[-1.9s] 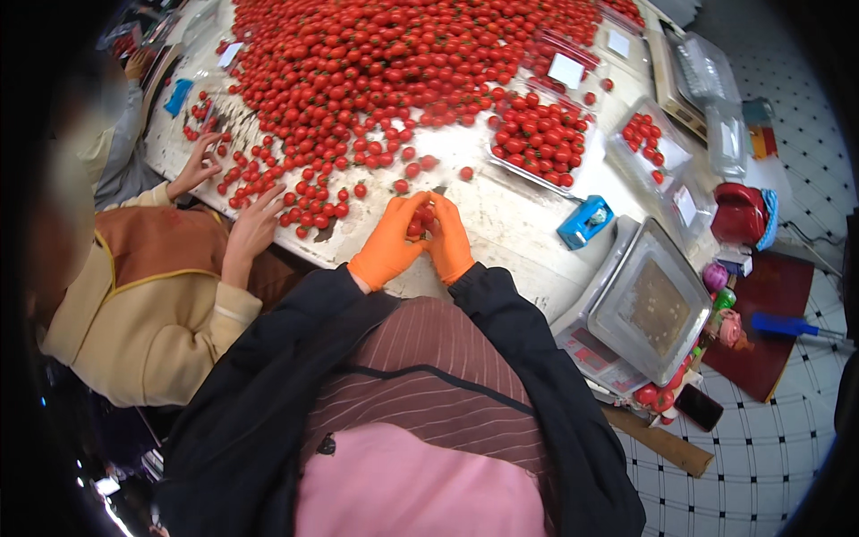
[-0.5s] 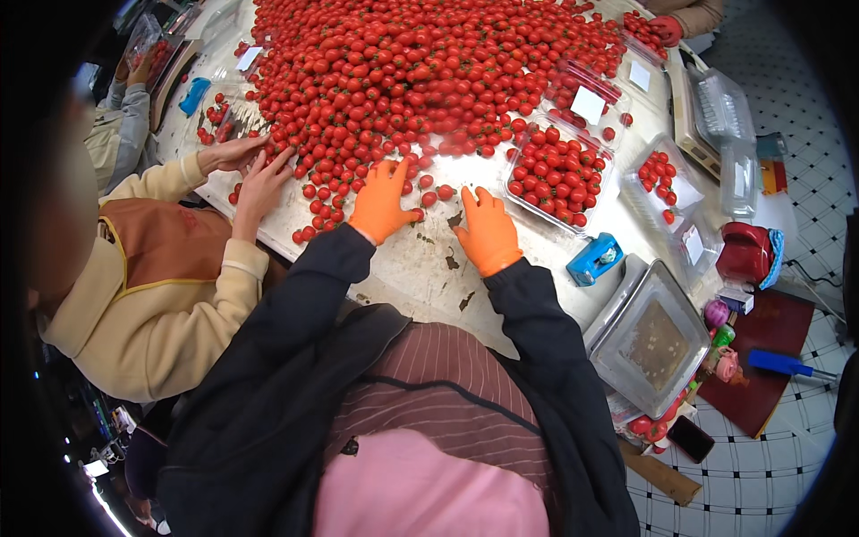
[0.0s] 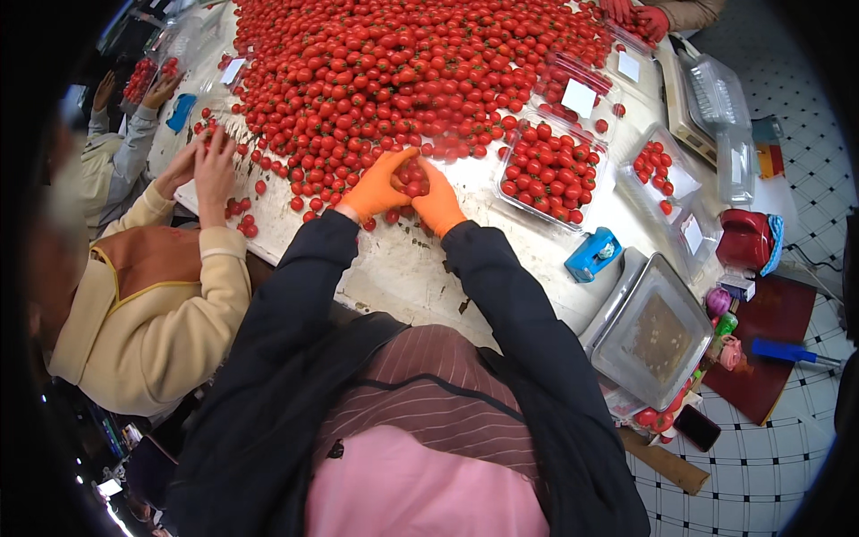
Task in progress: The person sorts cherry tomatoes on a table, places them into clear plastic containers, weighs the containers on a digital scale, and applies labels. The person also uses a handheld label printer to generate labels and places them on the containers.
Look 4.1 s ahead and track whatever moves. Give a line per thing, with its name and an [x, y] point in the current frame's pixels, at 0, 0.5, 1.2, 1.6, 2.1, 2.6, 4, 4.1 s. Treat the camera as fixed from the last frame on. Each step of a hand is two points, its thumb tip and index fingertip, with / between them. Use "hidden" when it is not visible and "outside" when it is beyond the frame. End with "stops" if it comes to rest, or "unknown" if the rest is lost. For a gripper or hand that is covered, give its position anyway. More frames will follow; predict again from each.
handful of cherry tomatoes: [411, 179] [459, 209] hidden hidden hidden hidden hidden hidden
left hand: [410, 199]/[416, 152] [465, 224]/[482, 189] [463, 182]/[464, 162] [459, 175]/[468, 156] [472, 138]/[468, 127] [514, 128]/[511, 128] [511, 154]/[508, 154] [512, 156]/[509, 157]
right hand: [413, 197]/[419, 158] [473, 187]/[457, 171] [634, 169]/[624, 156] [629, 205]/[622, 193] [617, 210]/[608, 197] [577, 229]/[595, 221] [570, 226]/[575, 218] [570, 226]/[575, 218]

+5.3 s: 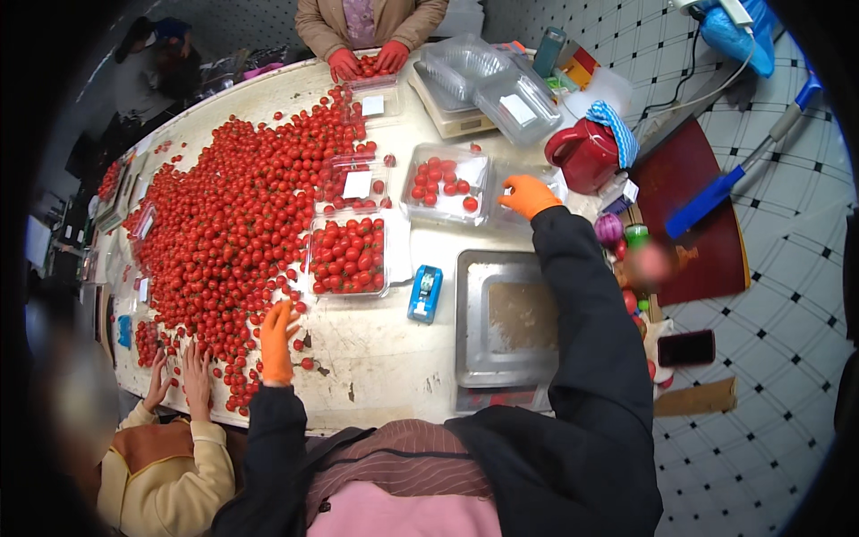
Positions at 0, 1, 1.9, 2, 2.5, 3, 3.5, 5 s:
clear clamshell full of cherry tomatoes: [349, 247] [349, 247] [349, 247] [349, 247] [349, 247] [349, 247] [349, 247] [337, 340]
empty clear clamshell with label: hidden [494, 72] [480, 68] [478, 67] [463, 55] [484, 24] [549, 293] [542, 316]
stack of clear clamshell containers: [494, 89] [479, 65] [480, 81] [479, 80] [473, 86] [487, 97] stops
left hand: [284, 308]/[291, 301] [358, 318]/[355, 305] [345, 321]/[342, 307] [345, 318]/[343, 304] unknown
right hand: [499, 195]/[505, 184] [510, 82]/[516, 82] [502, 66]/[501, 64] [505, 63]/[503, 60] [502, 51]/[500, 46] [530, 27]/[536, 25] [625, 338]/[619, 327] [371, 387]/[370, 385]

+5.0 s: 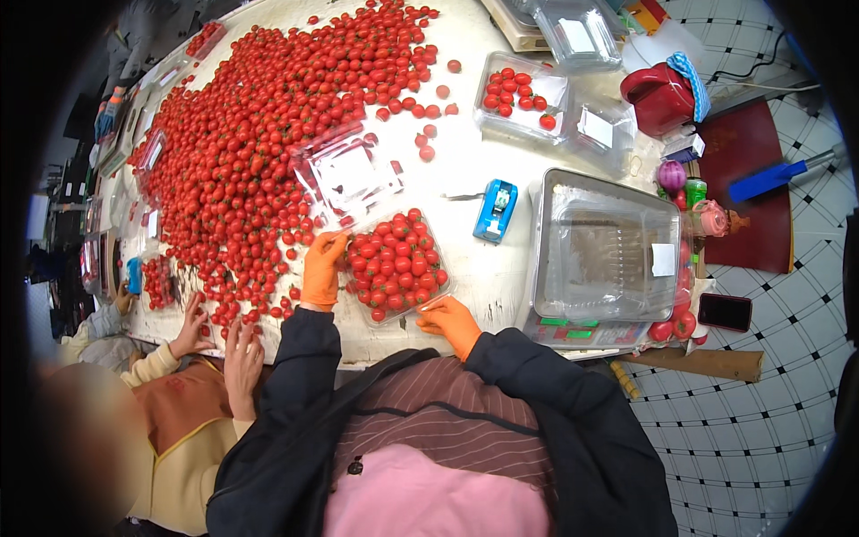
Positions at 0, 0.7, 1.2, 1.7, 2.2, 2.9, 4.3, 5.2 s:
white paper liner sheets: hidden [462, 153] [437, 193] [462, 282] [529, 267] [528, 228] [546, 213] [600, 234]
smartphone in a dark red case: [725, 311] [725, 311] [725, 311] [725, 311] [725, 311] [725, 311] [695, 333] [705, 312]
left hand: [344, 234]/[346, 232] [337, 232]/[327, 217] [413, 190]/[420, 177] [463, 271]/[469, 253] [517, 308]/[519, 284] [504, 241]/[507, 230] [527, 209]/[530, 197] [590, 240]/[592, 224]
right hand: [425, 311]/[421, 309] [451, 178]/[463, 172] [448, 180]/[449, 178] [478, 260]/[477, 252] [515, 290]/[517, 281] [702, 299]/[710, 302] [707, 331]/[701, 312] [719, 322]/[706, 294]

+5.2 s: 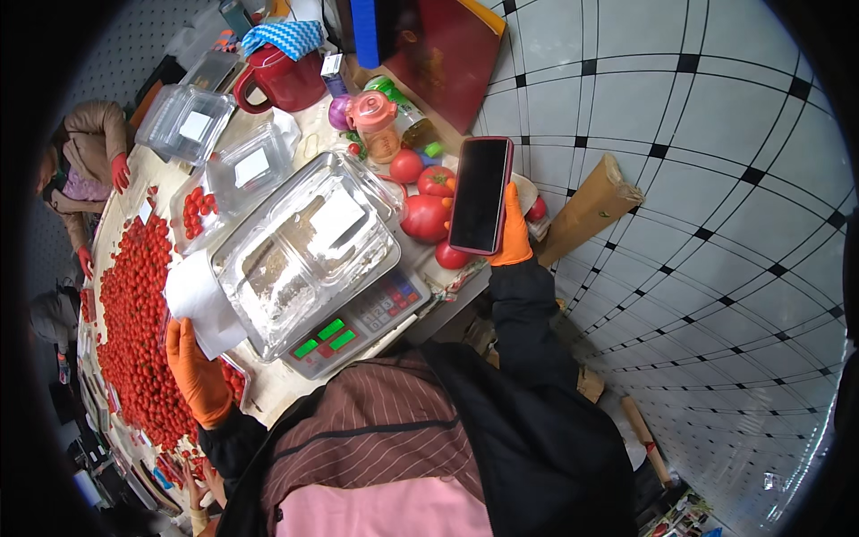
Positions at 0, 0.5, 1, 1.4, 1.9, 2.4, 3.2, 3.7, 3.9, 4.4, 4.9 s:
white paper liner sheets: [204, 303] [207, 308] [217, 308] [220, 303] [232, 291] [226, 302] stops
smartphone in a dark red case: [481, 195] [495, 158] [469, 156] [473, 162] [464, 162] stops
left hand: [182, 329]/[183, 314] [188, 331]/[188, 319] [197, 329]/[195, 314] [202, 330]/[198, 315] [222, 323]/[215, 310] [216, 329]/[212, 317] [214, 327]/[209, 315] stops
right hand: [514, 185]/[470, 173] [524, 142]/[478, 140] [483, 139]/[466, 142] [484, 146]/[491, 141] [374, 229]/[366, 203] [480, 160]/[469, 128] [487, 181]/[473, 154] [511, 182]/[507, 152] [510, 187]/[506, 154] [506, 190]/[503, 157] [508, 191]/[500, 160]

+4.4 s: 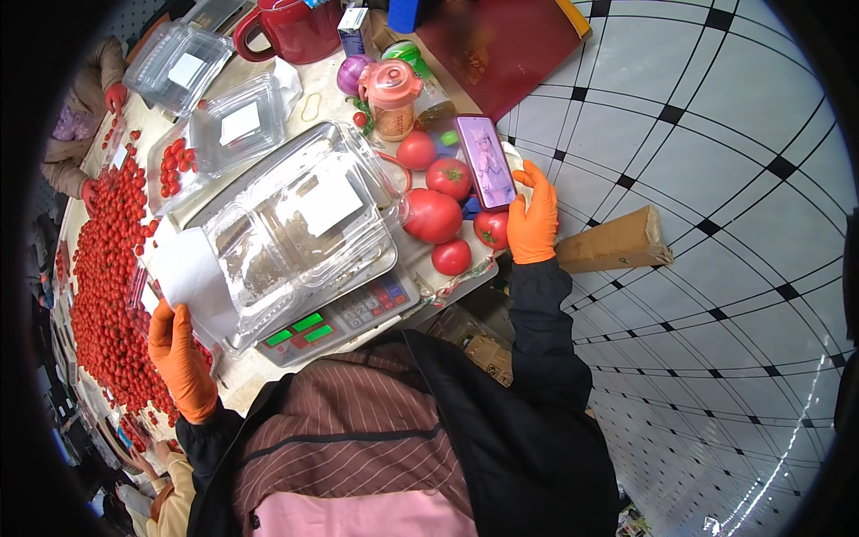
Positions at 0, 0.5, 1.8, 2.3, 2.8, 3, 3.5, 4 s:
white paper liner sheets: [196, 281] [193, 280] [188, 285] [207, 286] [195, 280] [193, 283] [226, 266] [219, 257]
left hand: [177, 314]/[174, 300] [178, 313]/[174, 299] [174, 317]/[169, 301] [201, 308]/[195, 297] [206, 318]/[201, 296] [206, 325]/[200, 299] [166, 311]/[160, 284] [221, 303]/[200, 281]
right hand: [523, 199]/[529, 163] [525, 201]/[525, 166] [336, 304]/[319, 284] [293, 307]/[281, 267] [218, 352]/[206, 300] [216, 334]/[209, 304] [235, 247]/[226, 237] [240, 237]/[231, 226]

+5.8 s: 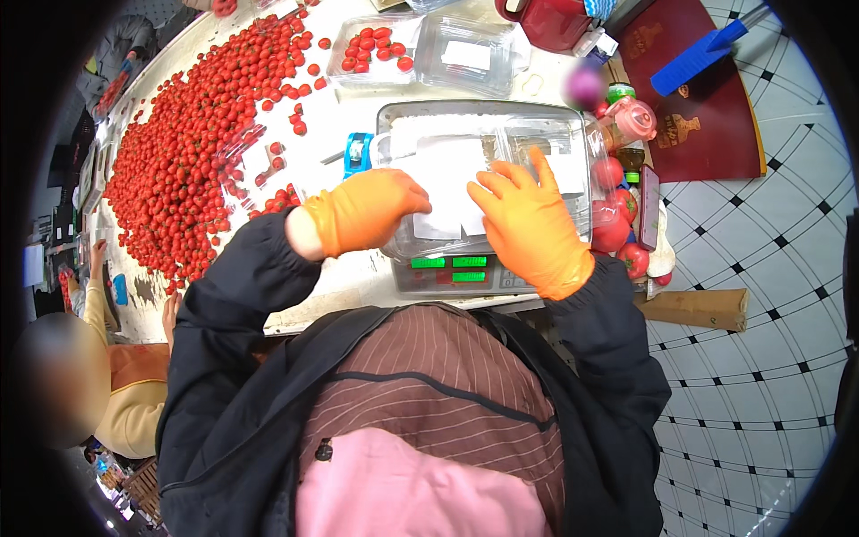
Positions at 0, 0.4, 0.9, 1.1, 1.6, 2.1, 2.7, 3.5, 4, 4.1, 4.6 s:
clear clamshell full of cherry tomatoes: [278, 204] [278, 204] [278, 204] [278, 204] [278, 204] [278, 204] [278, 204] [278, 204] [302, 221] [303, 220] [247, 231]
white paper liner sheets: [447, 191] [443, 188] [459, 189] [467, 189] [467, 189] [461, 189] [455, 189] [440, 191] stops
left hand: [403, 218]/[424, 208] [419, 226]/[420, 205] [423, 193]/[422, 186] [414, 198]/[415, 192] [412, 200]/[415, 196] [397, 194]/[396, 176] [432, 227]/[432, 195] [224, 207]/[220, 196] [257, 203]/[264, 210] [260, 202]/[262, 209] [187, 275]/[201, 220]
right hand: [488, 210]/[482, 199] [472, 209]/[475, 187] [607, 223]/[618, 212] [662, 253]/[673, 245] [662, 259]/[672, 248] [600, 209]/[615, 191] [469, 214]/[464, 185] [299, 306]/[291, 279] [315, 258]/[320, 264] [317, 257]/[318, 260] [300, 254]/[313, 252]

